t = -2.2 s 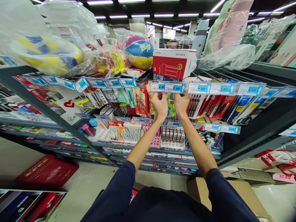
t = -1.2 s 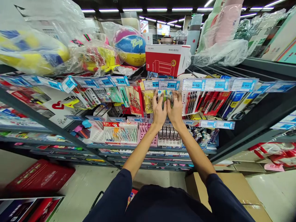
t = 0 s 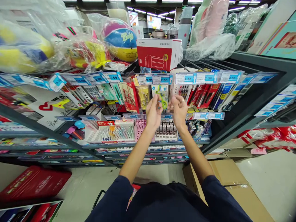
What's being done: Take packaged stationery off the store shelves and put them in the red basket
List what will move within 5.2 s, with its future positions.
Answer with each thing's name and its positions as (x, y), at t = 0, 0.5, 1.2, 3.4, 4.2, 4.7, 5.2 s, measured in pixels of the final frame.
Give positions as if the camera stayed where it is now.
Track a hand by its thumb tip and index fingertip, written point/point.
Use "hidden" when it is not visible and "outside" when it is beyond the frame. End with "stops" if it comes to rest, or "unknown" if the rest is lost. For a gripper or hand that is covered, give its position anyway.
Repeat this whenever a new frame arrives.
pink pack of yellow scissors: hidden hidden hidden hidden (121, 203) outside (169, 199)
left hand: (156, 96)/(160, 97) (138, 112)/(140, 110) (142, 79)/(139, 80) unknown
right hand: (174, 99)/(172, 99) (174, 181)/(172, 182) (185, 198)/(181, 196) unknown

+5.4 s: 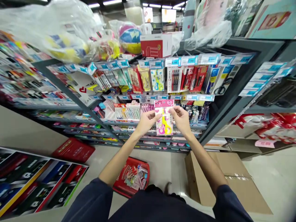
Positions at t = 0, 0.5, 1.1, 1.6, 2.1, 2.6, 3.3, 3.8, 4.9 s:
pink pack of yellow scissors: (164, 117) (164, 94) (160, 88) (161, 88) (162, 88) (162, 88) (162, 89) (162, 88) (164, 88)
left hand: (162, 116)/(162, 116) (154, 79)/(154, 81) (150, 68)/(152, 71) (151, 68)/(149, 69) (151, 68)/(152, 72) (151, 69)/(153, 71) (151, 69)/(153, 70) stops
right hand: (170, 110)/(170, 112) (159, 78)/(159, 80) (158, 67)/(158, 71) (158, 65)/(159, 67) (158, 65)/(158, 63) stops

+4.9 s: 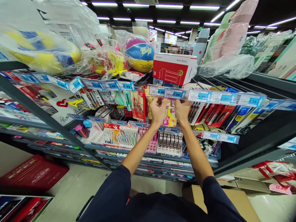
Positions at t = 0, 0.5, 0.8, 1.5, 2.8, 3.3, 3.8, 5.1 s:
pink pack of yellow scissors: (171, 112) (171, 112) (171, 113) (171, 109) (168, 106) stops
left hand: (167, 96)/(166, 96) (170, 96)/(170, 99) (168, 97)/(169, 97) (169, 114)/(171, 105) unknown
right hand: (175, 94)/(177, 90) (175, 94)/(177, 89) (175, 94)/(176, 90) (176, 110)/(177, 100) unknown

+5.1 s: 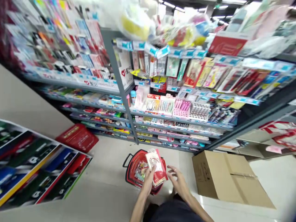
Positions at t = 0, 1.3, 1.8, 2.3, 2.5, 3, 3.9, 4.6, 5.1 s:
red and cream stationery pack: hidden (230, 113) (219, 101) (216, 104) (215, 104) (224, 107) (232, 111) (235, 113) (236, 105)
right hand: (167, 174)/(165, 167) (237, 112)/(228, 109) (225, 102)/(218, 100) (221, 103)/(215, 102) (220, 104)/(214, 102) (229, 107)/(223, 105) (238, 111)/(231, 109) (241, 113)/(233, 111) (241, 105)/(236, 102)

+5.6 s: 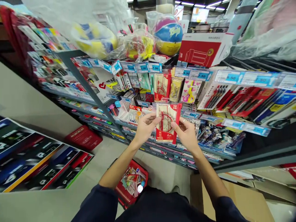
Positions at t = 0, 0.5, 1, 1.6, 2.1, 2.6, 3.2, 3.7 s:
red and cream stationery pack: (167, 123) (155, 102) (159, 90) (159, 90) (160, 89) (162, 86) stops
left hand: (161, 118)/(162, 116) (150, 90)/(151, 92) (154, 77)/(155, 79) (155, 74)/(154, 80) (156, 76)/(155, 82) (158, 88)/(156, 81) (158, 86)/(158, 84) (156, 90)/(155, 87)
right hand: (172, 122)/(169, 116) (155, 88)/(157, 90) (161, 71)/(162, 76) (164, 70)/(163, 71) (163, 75)/(166, 71) (163, 95)/(163, 83) (163, 93)/(165, 84) (164, 98)/(163, 91)

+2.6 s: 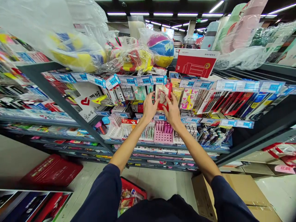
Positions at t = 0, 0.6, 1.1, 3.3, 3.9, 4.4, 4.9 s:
red and cream stationery pack: (163, 97) (163, 95) (163, 95) hidden hidden (163, 90) (163, 90)
red and cream stationery pack: hidden hidden hidden (123, 203) (98, 215) (140, 170) (167, 116)
left hand: (160, 99)/(157, 93) (158, 98)/(157, 95) (157, 102)/(155, 99) outside outside (129, 168)/(131, 164) (163, 106)/(161, 108)
right hand: (165, 106)/(165, 94) (165, 103)/(165, 95) (168, 109)/(166, 102) (127, 208)/(128, 198) outside/(110, 208) (143, 166)/(142, 162) (175, 103)/(173, 103)

